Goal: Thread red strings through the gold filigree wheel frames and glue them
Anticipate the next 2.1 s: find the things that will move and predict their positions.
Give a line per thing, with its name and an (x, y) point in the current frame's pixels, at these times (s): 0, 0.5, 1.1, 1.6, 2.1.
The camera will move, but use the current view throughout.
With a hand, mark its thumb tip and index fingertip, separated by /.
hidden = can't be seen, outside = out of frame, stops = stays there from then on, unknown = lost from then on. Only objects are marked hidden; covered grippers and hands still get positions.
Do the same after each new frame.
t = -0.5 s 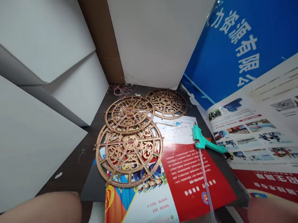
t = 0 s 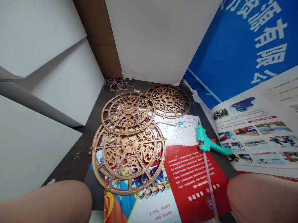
gold filigree wheel with red string: (128, 113) (128, 113) (127, 112) (129, 140) (125, 142)

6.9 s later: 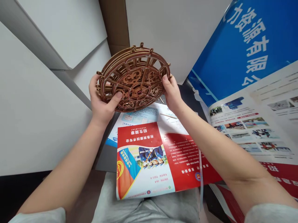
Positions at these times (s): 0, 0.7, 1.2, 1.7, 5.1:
gold filigree wheel with red string: (135, 85) (133, 82) (125, 81) (127, 83) hidden
large gold filigree wheel: (133, 78) (132, 76) (120, 77) (122, 80) hidden
darker gold filigree wheel: (133, 77) (132, 77) (123, 79) (124, 81) hidden
teal hot glue gun: hidden hidden (199, 131) (204, 130) (229, 167)
right hand: (165, 75)/(162, 72) (154, 85)/(159, 71) (202, 135)/(208, 138) (213, 137)/(212, 132) (237, 178)/(238, 173)

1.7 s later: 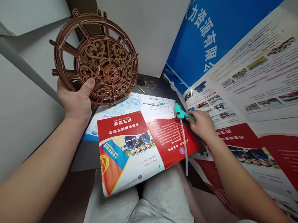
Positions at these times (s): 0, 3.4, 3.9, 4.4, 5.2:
gold filigree wheel with red string: (102, 65) hidden hidden hidden (86, 60)
large gold filigree wheel: (96, 60) hidden hidden hidden (81, 57)
darker gold filigree wheel: (99, 62) hidden hidden hidden (82, 57)
teal hot glue gun: (182, 113) (199, 138) (194, 133) (193, 132) (191, 131)
right hand: (189, 118)/(188, 114) (209, 146)/(209, 142) (204, 139)/(203, 135) (200, 138)/(201, 132) (156, 103)/(157, 105)

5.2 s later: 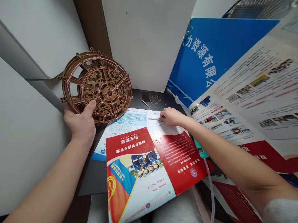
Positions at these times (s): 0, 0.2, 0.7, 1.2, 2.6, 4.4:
gold filigree wheel with red string: (100, 89) (103, 90) (98, 83) (92, 81) (86, 82) (88, 85)
large gold filigree wheel: (96, 87) (98, 87) (93, 80) (87, 78) (81, 81) (83, 83)
darker gold filigree wheel: (98, 87) (99, 87) (93, 80) (85, 78) (79, 79) (82, 82)
tangle of red strings: hidden hidden hidden (115, 91) (108, 89) hidden
thin metal tweezers: (155, 119) (153, 107) (143, 103) (155, 95) (164, 100) (164, 100)
left hand: (97, 103)/(81, 96) (98, 103)/(82, 97) (96, 103)/(81, 97) (90, 103)/(74, 103) (84, 102)/(67, 100) (85, 102)/(71, 99)
right hand: (162, 119)/(163, 120) (159, 111)/(159, 111) (146, 108)/(149, 107) (157, 103)/(158, 101) (111, 91)/(111, 92) unknown

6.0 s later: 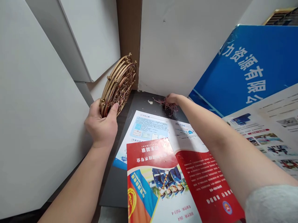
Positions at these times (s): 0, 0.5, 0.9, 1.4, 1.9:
gold filigree wheel with red string: (121, 88) (117, 81) (117, 81) (116, 79) (156, 117)
large gold filigree wheel: (118, 85) (112, 79) (113, 79) (112, 77) (154, 122)
darker gold filigree wheel: (116, 85) (111, 78) (111, 77) (111, 76) (154, 122)
tangle of red strings: hidden (178, 73) (146, 72) (162, 78) (152, 72)
left hand: (116, 106)/(107, 101) (113, 104)/(98, 100) (113, 103)/(97, 100) (114, 103)/(100, 100) (139, 119)/(131, 111)

